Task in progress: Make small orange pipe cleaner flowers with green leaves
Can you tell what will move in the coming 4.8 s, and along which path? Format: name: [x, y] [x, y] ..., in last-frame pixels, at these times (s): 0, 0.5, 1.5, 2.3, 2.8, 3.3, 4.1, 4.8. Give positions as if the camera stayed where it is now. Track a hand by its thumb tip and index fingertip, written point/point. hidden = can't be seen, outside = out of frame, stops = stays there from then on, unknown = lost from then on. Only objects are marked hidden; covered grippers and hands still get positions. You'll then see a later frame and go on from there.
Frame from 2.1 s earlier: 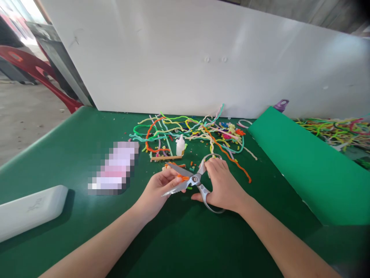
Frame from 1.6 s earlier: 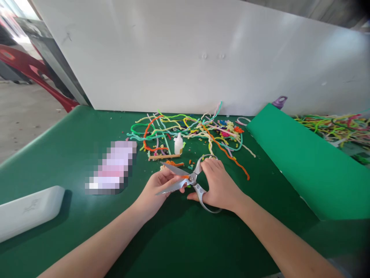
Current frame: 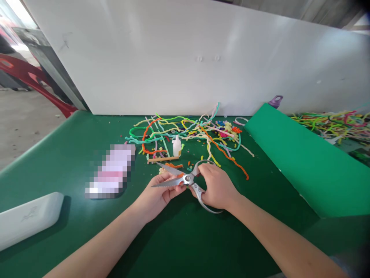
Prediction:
silver metal scissors: [191, 180] [187, 175] [223, 153] stops
small orange pipe cleaner flower: [180, 181] [175, 177] [174, 171] [179, 177] stops
left hand: [180, 179]/[182, 176] [175, 174]/[176, 176] [173, 175]/[174, 166] [176, 178]/[179, 174] [175, 177]/[177, 174] [181, 180]/[179, 177] stops
right hand: [195, 186]/[198, 178] [195, 181]/[199, 179] [229, 155]/[232, 150] [185, 178]/[182, 178] [183, 183]/[180, 174] [186, 181]/[184, 179] [187, 183]/[183, 183] [187, 182]/[181, 181]

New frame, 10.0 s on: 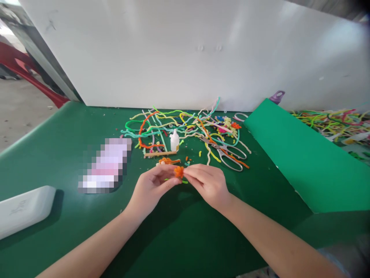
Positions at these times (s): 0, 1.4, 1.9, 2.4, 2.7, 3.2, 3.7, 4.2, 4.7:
small orange pipe cleaner flower: [179, 172] [180, 175] [180, 182] stops
left hand: [179, 179]/[177, 169] [178, 177]/[178, 173] [178, 178]/[178, 177] [175, 178]/[177, 178] [175, 178]/[175, 181] [174, 178]/[176, 178] [175, 179]/[176, 181] stops
right hand: [189, 176]/[183, 175] [188, 173]/[182, 166] [185, 179]/[181, 177] [185, 181]/[180, 178] [184, 180]/[177, 180] [185, 179]/[179, 178] [186, 179]/[180, 181] [188, 177]/[182, 180] [187, 178]/[183, 180]

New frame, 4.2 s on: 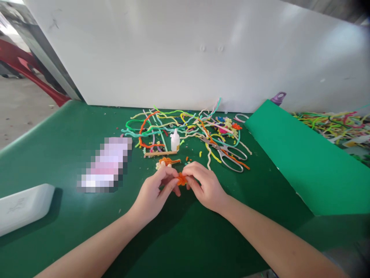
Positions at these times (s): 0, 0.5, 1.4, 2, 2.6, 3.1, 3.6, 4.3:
left hand: [176, 179]/[177, 179] [176, 181]/[178, 180] [178, 180]/[177, 172] [178, 179]/[177, 176] [178, 179]/[177, 174] [179, 181]/[178, 177] [178, 179]/[178, 174] [180, 180]/[179, 170]

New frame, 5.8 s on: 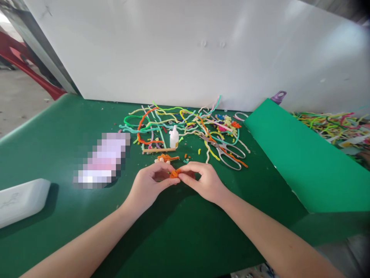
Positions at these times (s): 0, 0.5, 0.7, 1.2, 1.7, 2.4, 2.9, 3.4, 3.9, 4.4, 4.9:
left hand: [179, 180]/[174, 173] [179, 179]/[176, 174] [178, 176]/[176, 173] [179, 176]/[176, 172] [179, 176]/[176, 173] [179, 180]/[177, 176] [177, 179]/[176, 177] [178, 175]/[176, 170] [178, 178]/[175, 173] [179, 178]/[176, 175] [177, 172]/[176, 172]

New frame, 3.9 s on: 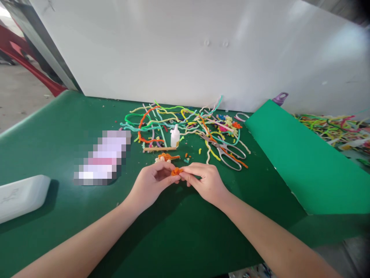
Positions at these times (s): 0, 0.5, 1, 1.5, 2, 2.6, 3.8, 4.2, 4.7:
right hand: [182, 175]/[176, 174] [182, 176]/[179, 175] [184, 173]/[179, 176] [185, 173]/[184, 178] [184, 172]/[185, 179] [182, 173]/[178, 169] [181, 176]/[179, 175] [185, 172]/[180, 173] [185, 174]/[181, 176]

